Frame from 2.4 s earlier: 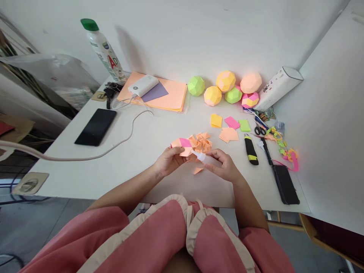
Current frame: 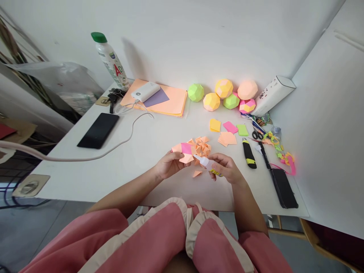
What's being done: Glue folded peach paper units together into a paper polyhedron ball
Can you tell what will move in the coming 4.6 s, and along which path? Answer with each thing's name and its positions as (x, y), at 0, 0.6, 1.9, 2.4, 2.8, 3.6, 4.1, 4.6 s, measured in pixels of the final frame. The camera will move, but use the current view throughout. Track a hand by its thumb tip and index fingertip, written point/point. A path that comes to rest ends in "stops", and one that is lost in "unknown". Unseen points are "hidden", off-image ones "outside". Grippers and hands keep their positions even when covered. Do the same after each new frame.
small white glue bottle: (209, 165) (227, 150) stops
folded peach paper unit: (197, 174) (197, 174) (200, 165) (197, 163) (197, 160) (200, 162) (204, 160) (198, 166)
left hand: (185, 156)/(190, 151) (183, 155)/(189, 150) (183, 152)/(187, 149) (181, 154)/(190, 143) (181, 153)/(190, 142) (184, 155)/(194, 145) (185, 153)/(193, 148) (184, 154)/(191, 152)
right hand: (212, 165)/(207, 161) (221, 152)/(226, 146) (205, 168)/(199, 171) (201, 167)/(198, 169) (202, 167)/(195, 166) (200, 163)/(202, 160) (204, 161)/(205, 153) (200, 165)/(200, 160)

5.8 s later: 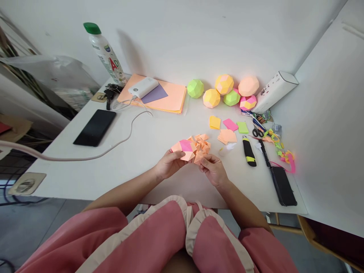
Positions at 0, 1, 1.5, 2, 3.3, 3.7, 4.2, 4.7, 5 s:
small white glue bottle: (226, 148) (226, 148) (226, 148) (226, 148) (226, 148) (226, 148) (226, 148) (224, 146) (213, 156)
left hand: (186, 153)/(190, 151) (188, 153)/(192, 151) (189, 154)/(191, 151) (188, 154)/(191, 153) (197, 166)/(198, 155) (195, 160)/(196, 157) (187, 151)/(191, 147) stops
right hand: (202, 159)/(202, 163) (200, 159)/(200, 163) (198, 159)/(199, 163) (198, 159)/(199, 162) (200, 158)/(201, 164) (197, 160)/(198, 163) (244, 150)/(250, 145) (218, 149)/(224, 143) (208, 163)/(208, 151)

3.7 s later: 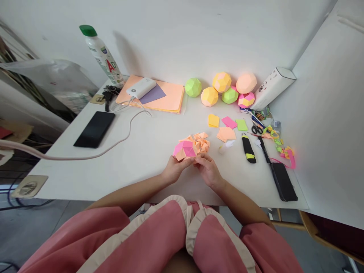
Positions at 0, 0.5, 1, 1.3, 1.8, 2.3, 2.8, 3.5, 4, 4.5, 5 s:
small white glue bottle: (226, 146) (226, 146) (223, 144) (212, 153) (207, 158) (207, 158) (210, 156) (218, 156) (215, 158) stops
left hand: (195, 158)/(195, 155) (186, 150)/(189, 146) (186, 150)/(191, 144) (185, 149)/(190, 145) (186, 150)/(191, 146) (186, 149)/(191, 146) (187, 150)/(194, 147) (192, 156)/(196, 152) stops
right hand: (196, 158)/(198, 161) (243, 147)/(248, 141) (217, 147)/(223, 141) (207, 160)/(207, 149) (205, 163)/(202, 151) (204, 163)/(202, 151) (206, 165)/(211, 153) (217, 162)/(223, 148) (212, 165)/(219, 150) (211, 169)/(217, 153) (212, 165)/(220, 151)

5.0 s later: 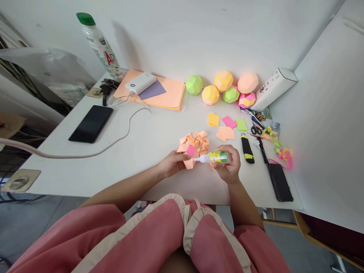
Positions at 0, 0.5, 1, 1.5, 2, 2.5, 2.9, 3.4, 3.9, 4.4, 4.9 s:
partly built peach and pink paper ball: (188, 153) (187, 152) (187, 152) (187, 153) (188, 153) (186, 150) (182, 146) (184, 147) (183, 149) (179, 144) (165, 137)
small white glue bottle: (215, 157) (215, 154) (216, 153) (218, 153) (219, 154) (228, 146) (233, 135) (232, 141) (228, 141) stops
left hand: (192, 156)/(197, 151) (189, 155)/(195, 152) (188, 155)/(195, 150) (190, 156)/(197, 150) (190, 156)/(197, 152) (186, 155)/(193, 151) (186, 153)/(192, 140) (181, 146)/(190, 145) (180, 151)/(189, 148) (177, 144)/(181, 146) (158, 142)/(160, 141)
right hand: (212, 165)/(220, 150) (215, 156)/(219, 146) (221, 153)/(221, 144) (219, 154)/(222, 145) (221, 158)/(224, 146) (230, 149)/(234, 147) (226, 140)/(235, 134) (222, 142)/(231, 139) (221, 143)/(231, 134) (218, 157)/(222, 163) (208, 166)/(209, 167)

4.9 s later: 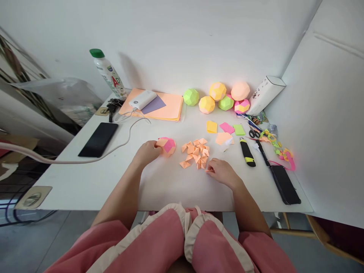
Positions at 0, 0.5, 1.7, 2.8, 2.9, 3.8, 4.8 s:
partly built peach and pink paper ball: (166, 146) (159, 145) stops
small white glue bottle: (227, 145) (227, 145) (228, 145) (218, 156) (217, 157) (215, 161) (214, 163)
folded peach paper unit: (210, 171) (198, 163) (193, 166) (192, 170) (192, 170) (193, 174) (192, 174)
left hand: (160, 151)/(161, 150) (198, 174)/(201, 174) (194, 164)/(190, 167) (196, 165)/(194, 168) (196, 166)/(194, 169) (197, 169)/(195, 172) (197, 168)/(193, 172)
right hand: (210, 171)/(210, 173) (200, 162)/(200, 163) (229, 148)/(235, 140) (215, 163)/(219, 152) (214, 163)/(217, 154) (212, 166)/(214, 158) (211, 168)/(212, 159)

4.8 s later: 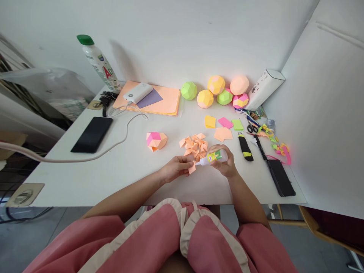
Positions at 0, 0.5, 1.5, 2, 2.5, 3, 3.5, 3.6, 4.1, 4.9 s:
partly built peach and pink paper ball: (156, 140) (156, 140) (156, 140) (156, 140) (156, 140) (156, 140) (156, 140) (156, 140) (156, 140) (179, 154)
small white glue bottle: (214, 157) (213, 158) (215, 157) (214, 156) (223, 142) (221, 142) (220, 145) stops
folded peach paper unit: (192, 168) (192, 168) (192, 167) (192, 166) (192, 164) (194, 164) (194, 160) (194, 158) (200, 152) (198, 156)
left hand: (196, 163)/(192, 167) (196, 163)/(193, 167) (195, 163)/(192, 167) (194, 162)/(192, 165) (191, 164)/(191, 165) (193, 163)/(193, 165) (193, 160)/(191, 160) (192, 158)/(190, 158) (172, 140)/(174, 140) (179, 148)/(174, 142)
right hand: (211, 162)/(212, 154) (211, 164)/(211, 155) (212, 162)/(212, 154) (215, 159)/(213, 153) (225, 146)/(228, 140) (218, 145)/(222, 142) (216, 143)/(219, 142) (212, 146)/(213, 147) (204, 151)/(203, 152) (200, 154)/(197, 157)

